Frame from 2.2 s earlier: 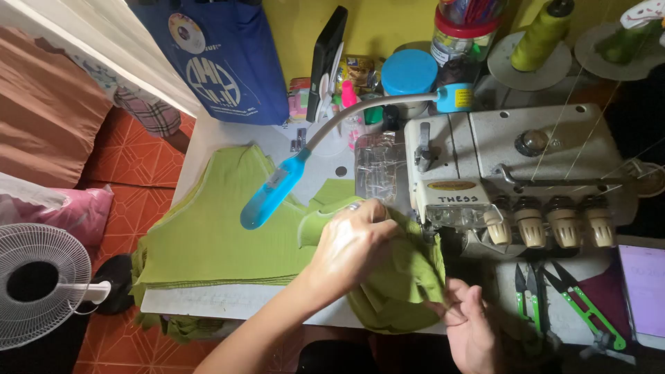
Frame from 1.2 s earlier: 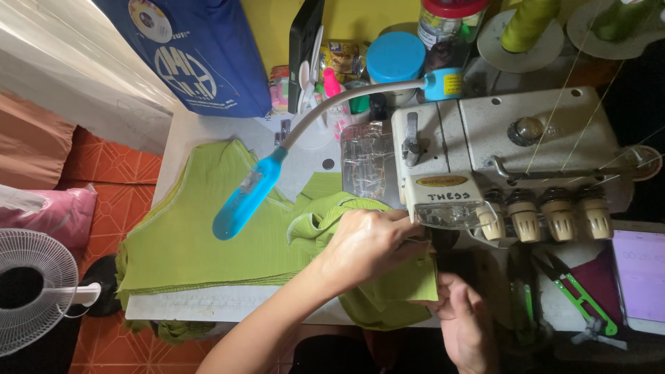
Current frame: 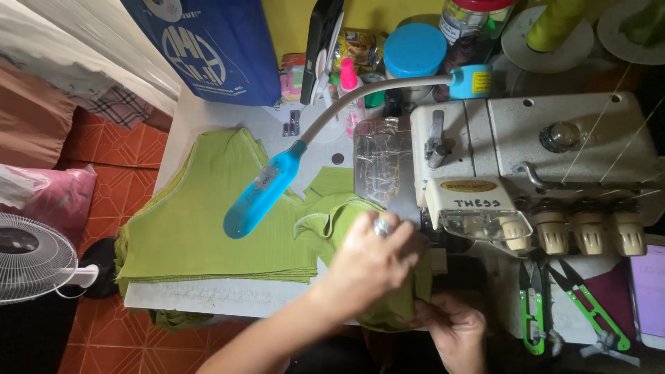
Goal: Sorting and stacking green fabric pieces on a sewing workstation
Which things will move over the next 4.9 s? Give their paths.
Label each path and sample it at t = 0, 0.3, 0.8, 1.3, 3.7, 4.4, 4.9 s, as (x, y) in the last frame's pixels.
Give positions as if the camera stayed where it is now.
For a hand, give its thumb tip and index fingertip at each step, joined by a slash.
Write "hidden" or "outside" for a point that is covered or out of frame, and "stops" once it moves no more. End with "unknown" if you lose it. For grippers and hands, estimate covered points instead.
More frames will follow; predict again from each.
green ribbed fabric garment: (359, 244) (362, 235) (375, 235) (361, 218) (364, 317) (410, 297) (398, 276)
left hand: (415, 254)/(409, 257) (439, 287)/(440, 247) (420, 269)/(394, 229) (388, 201)/(394, 164) (367, 257)/(371, 254) (418, 276)/(413, 240) (419, 253)/(410, 193)
right hand: (415, 307)/(415, 305) (436, 308)/(430, 326) (438, 273)/(432, 288) (531, 278)/(523, 290) outside/(380, 358) (439, 335)/(427, 313) (431, 334)/(426, 347)

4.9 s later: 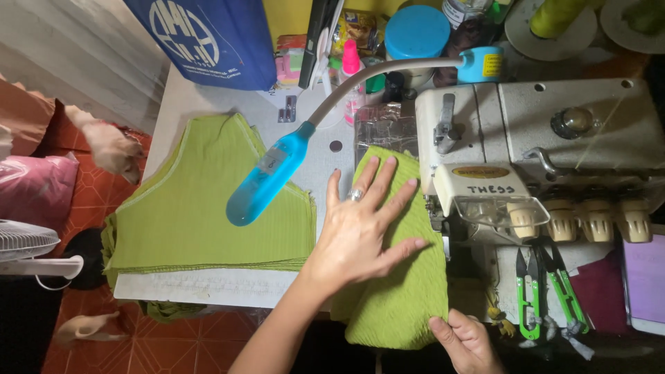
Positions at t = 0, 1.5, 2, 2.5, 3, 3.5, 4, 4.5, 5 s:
green ribbed fabric garment: (400, 265) (382, 207) (391, 228) (384, 211) (377, 187) (352, 194) (352, 201) (381, 227) (335, 212)
left hand: (425, 240)/(415, 180) (428, 284)/(421, 246) (414, 218)/(408, 182) (405, 155)/(398, 124) (375, 106)/(368, 105) (311, 139)/(307, 143) (428, 280)/(433, 242) (403, 197)/(389, 172) (162, 162)/(175, 160)
right hand: (432, 322)/(426, 334) (437, 320)/(431, 296) (422, 322)/(420, 307) (416, 295)/(440, 269) (391, 275)/(396, 250) (376, 270)/(380, 262) (463, 298)/(447, 271) (424, 282)/(419, 289) (425, 281)/(427, 296)

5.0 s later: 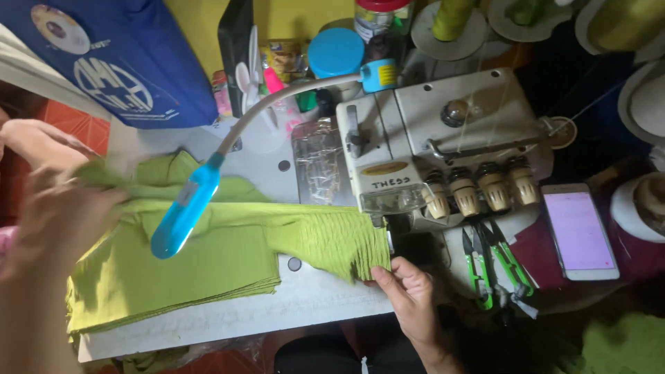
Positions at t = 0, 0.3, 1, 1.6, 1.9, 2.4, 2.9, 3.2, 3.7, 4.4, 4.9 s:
green ribbed fabric garment: (286, 223) (272, 237) (313, 233) (336, 256) (334, 255) (315, 256) (302, 236) (303, 240) (299, 224) (277, 219) (271, 238)
left hand: (109, 207)/(122, 203) (207, 230)/(223, 206) (358, 309)/(364, 306) (361, 217)/(344, 222) (363, 215)/(346, 220) (340, 222)/(333, 219) (359, 257)/(353, 230) (376, 266)/(370, 229) (359, 245)/(338, 229) (331, 200)/(320, 164) (298, 242)/(282, 209)
right hand: (375, 270)/(379, 284) (373, 270)/(370, 277) (382, 275)/(377, 264) (406, 272)/(393, 260) (387, 275)/(380, 266) (361, 280)/(364, 292) (378, 284)/(376, 278) (400, 281)/(394, 292) (387, 246)/(383, 268) (495, 264)/(509, 250) (497, 285)/(511, 257)

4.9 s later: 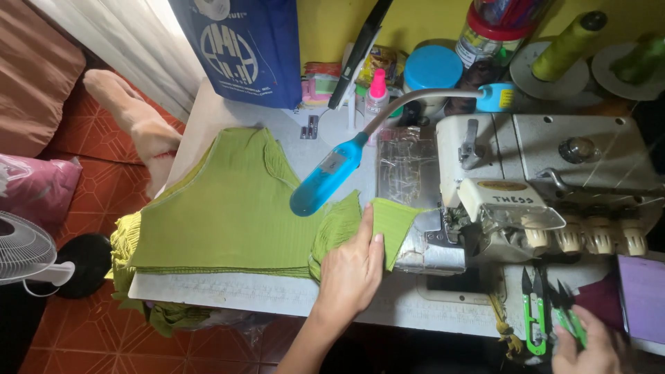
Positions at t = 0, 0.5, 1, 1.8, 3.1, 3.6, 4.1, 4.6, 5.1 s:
green ribbed fabric garment: (353, 229) (352, 230) (351, 268) (385, 350) (361, 362) (341, 360) (296, 365) outside (213, 165)
green-handled thread snips: (567, 317) (438, 242) (578, 312) (566, 317) stops
left hand: (381, 239)/(368, 204) (411, 275)/(379, 242) (385, 322)/(393, 315) outside outside/(310, 357) outside/(251, 360) outside/(203, 365) outside/(116, 370) (59, 200)/(63, 187)
right hand: (555, 334)/(574, 309) (442, 255)/(445, 233) (567, 326)/(578, 305) (508, 302)/(492, 281) (417, 343)/(415, 322) (409, 363)/(407, 339) (402, 373)/(378, 359) outside (311, 238)/(276, 226)

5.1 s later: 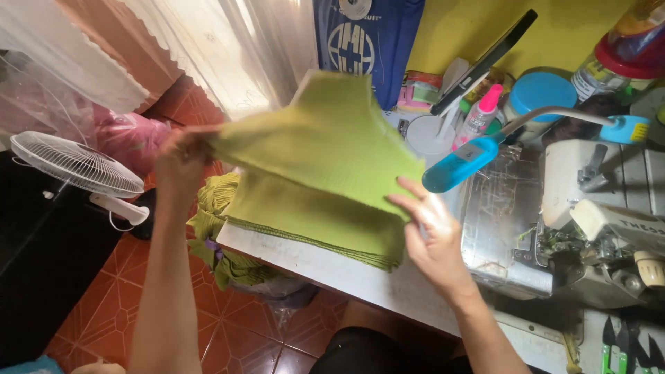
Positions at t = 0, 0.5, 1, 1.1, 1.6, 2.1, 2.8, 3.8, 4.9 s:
green ribbed fabric garment: (322, 145) (319, 192) (311, 192) stops
green ribbed fabric garment: hidden hidden hidden hidden outside outside outside outside (497, 290)
left hand: (213, 146)/(220, 136) (235, 219)/(240, 203) (348, 336)/(359, 328) (384, 373)/(394, 368) outside outside outside outside/(498, 365) (534, 282)/(554, 260)
right hand: (415, 222)/(390, 203) (402, 264)/(382, 240) outside outside outside outside outside outside outside/(509, 370)

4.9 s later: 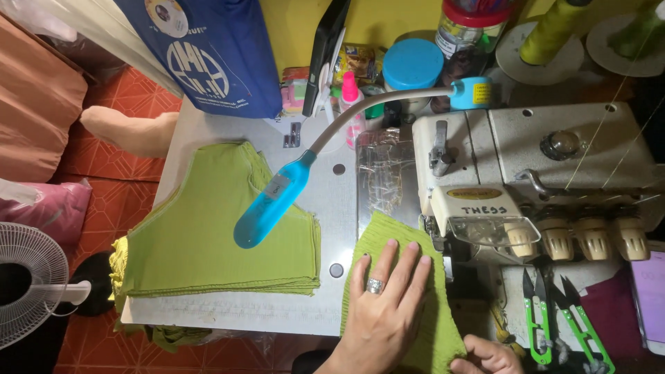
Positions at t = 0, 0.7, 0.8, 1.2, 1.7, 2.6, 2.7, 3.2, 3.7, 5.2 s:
green ribbed fabric garment: (405, 291) (406, 272) (405, 266) (392, 248) (391, 243) (388, 244) (389, 242) (384, 223) (377, 226) (362, 232)
left hand: (412, 295)/(427, 262) (420, 241)/(402, 222) (418, 227)/(399, 210) (409, 177)/(402, 154) (359, 155)/(346, 163) (335, 211)/(334, 194) (367, 237)/(350, 211) (422, 300)/(419, 262) (412, 248)/(405, 201) (427, 301)/(434, 263)
right hand: (453, 362)/(447, 358) (437, 347)/(470, 367) (437, 343)/(470, 364) (442, 323)/(449, 333) (441, 317)/(434, 295) (426, 333)/(425, 307) (424, 333)/(426, 317) (425, 328)/(441, 296) (412, 308)/(429, 282) (439, 326)/(446, 312)

